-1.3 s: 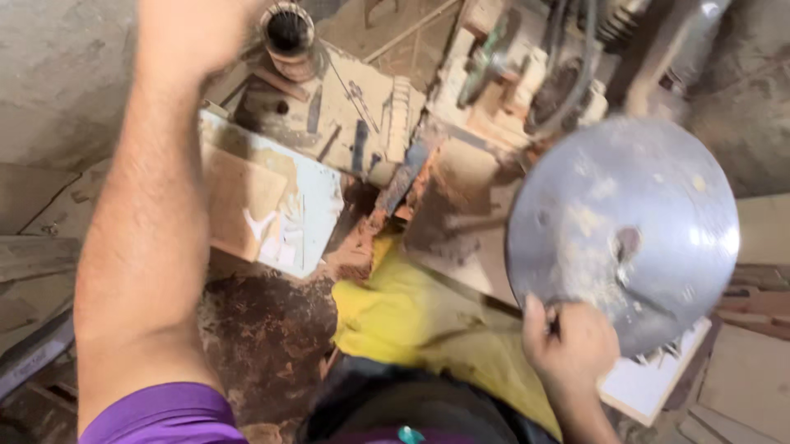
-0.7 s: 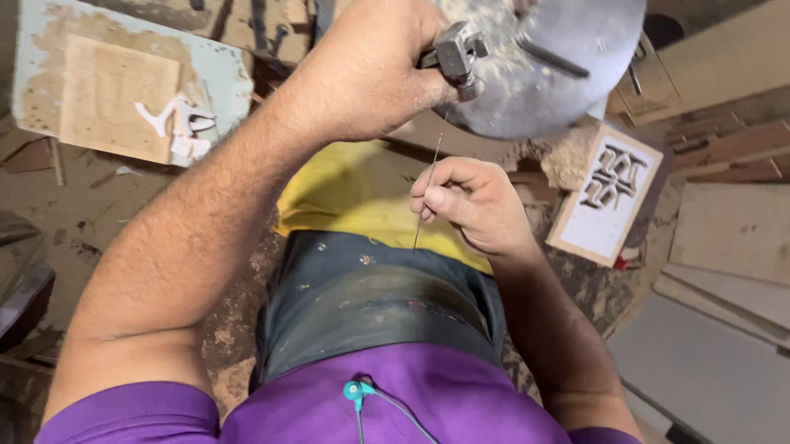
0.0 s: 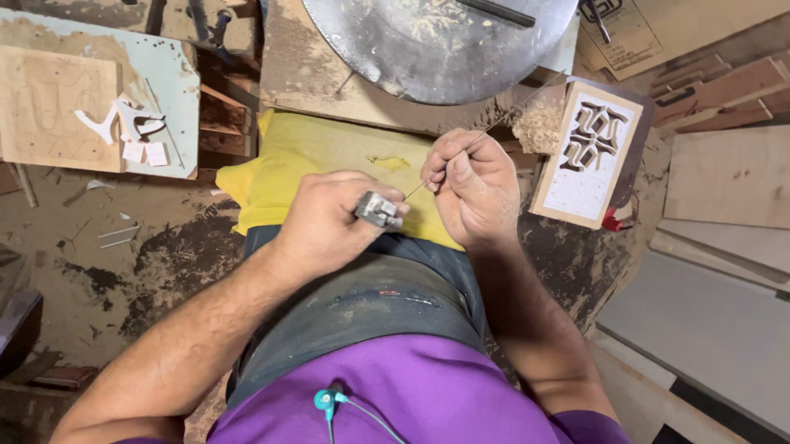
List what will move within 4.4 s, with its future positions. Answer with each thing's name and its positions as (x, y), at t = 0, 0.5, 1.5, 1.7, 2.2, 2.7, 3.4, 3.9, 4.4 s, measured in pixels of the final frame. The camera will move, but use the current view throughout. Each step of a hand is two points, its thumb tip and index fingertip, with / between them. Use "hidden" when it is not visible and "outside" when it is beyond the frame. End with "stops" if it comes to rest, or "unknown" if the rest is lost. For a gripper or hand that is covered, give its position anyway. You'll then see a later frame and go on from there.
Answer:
small metal blade clamp: (378, 211) (378, 204) (373, 204) (386, 216) (381, 215) (393, 199) (373, 174) (358, 173) (341, 177)
thin scroll saw blade: (474, 141) (474, 142) (465, 151) (466, 154) (496, 148) (494, 145) (463, 153) (451, 159) (396, 136)
left hand: (398, 214)/(398, 202) (396, 223)/(394, 218) (392, 225)/(388, 219) (389, 221)/(385, 213) (380, 234)/(356, 242) (385, 215)/(381, 224) (398, 214)/(378, 195) (383, 212)/(374, 185) (356, 192)/(360, 183)
right hand: (460, 159)/(451, 154) (450, 173)/(449, 180) (439, 180)/(438, 177) (439, 177)/(435, 173) (477, 164)/(474, 157) (480, 159)/(478, 156) (475, 144)/(460, 146) (453, 156)/(460, 145) (402, 137)/(405, 111)

